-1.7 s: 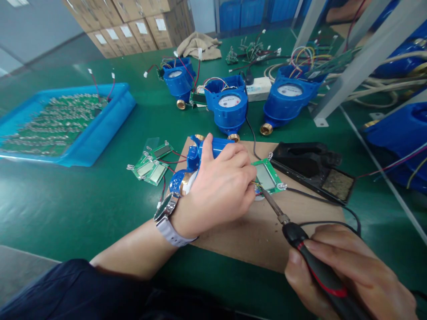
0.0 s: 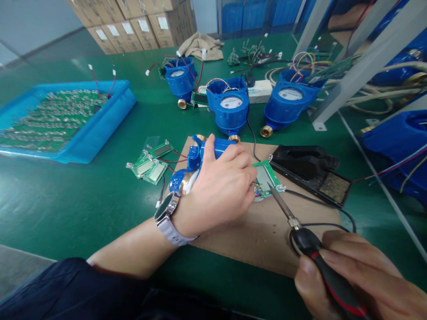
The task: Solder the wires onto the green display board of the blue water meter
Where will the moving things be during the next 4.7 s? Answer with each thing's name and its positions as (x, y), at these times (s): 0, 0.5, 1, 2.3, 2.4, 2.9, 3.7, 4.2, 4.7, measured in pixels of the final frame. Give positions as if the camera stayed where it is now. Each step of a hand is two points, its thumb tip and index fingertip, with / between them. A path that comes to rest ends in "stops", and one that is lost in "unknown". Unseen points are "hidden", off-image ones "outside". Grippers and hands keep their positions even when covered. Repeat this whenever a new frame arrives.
black and red soldering iron: (314, 250) (318, 248) (317, 249) (298, 245) (297, 245) (297, 245) (307, 249) (319, 245) (331, 240)

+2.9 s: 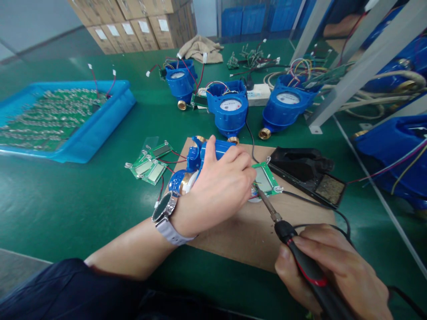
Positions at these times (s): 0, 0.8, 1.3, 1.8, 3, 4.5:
black and red soldering iron: (294, 244) (304, 247) (316, 244) (327, 238) (281, 211) (287, 213)
left hand: (252, 182)/(246, 180) (252, 182)/(246, 180) (250, 182)/(245, 181) (252, 181)/(248, 184) (250, 183)/(251, 184) (245, 186)/(241, 190)
right hand: (282, 243)/(292, 238) (293, 246)/(301, 250) (303, 243)/(310, 249) (307, 236)/(322, 237) (263, 190)/(264, 175) (261, 198)/(267, 174)

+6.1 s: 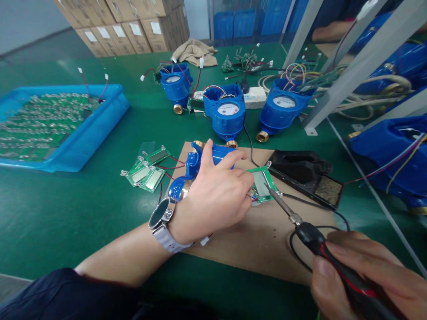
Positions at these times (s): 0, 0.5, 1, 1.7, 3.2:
black and red soldering iron: hidden (309, 251) (296, 251) (293, 251) (291, 252)

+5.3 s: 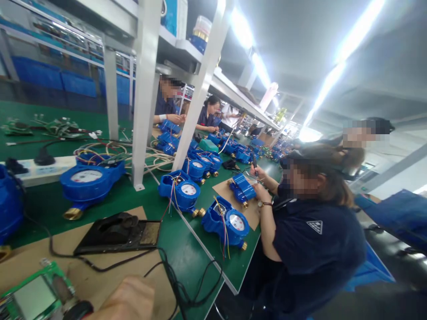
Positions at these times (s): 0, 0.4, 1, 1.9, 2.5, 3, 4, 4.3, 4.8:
black and red soldering iron: hidden (86, 292) outside outside outside outside outside outside outside

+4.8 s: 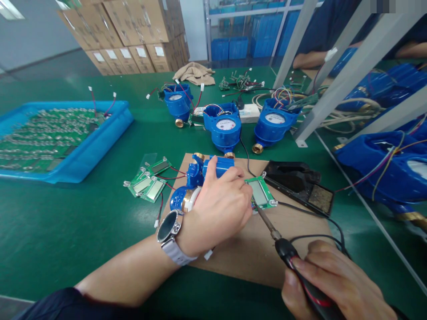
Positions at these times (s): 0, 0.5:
black and red soldering iron: (290, 257) (308, 259)
right hand: (292, 258)/(289, 261) (306, 267)/(308, 264)

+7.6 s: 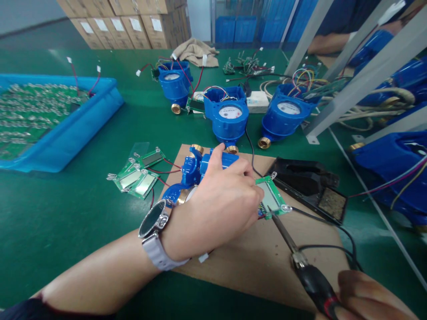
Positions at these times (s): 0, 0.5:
green display board: (269, 197) (277, 202)
left hand: (252, 196)/(249, 202) (263, 206)/(250, 211)

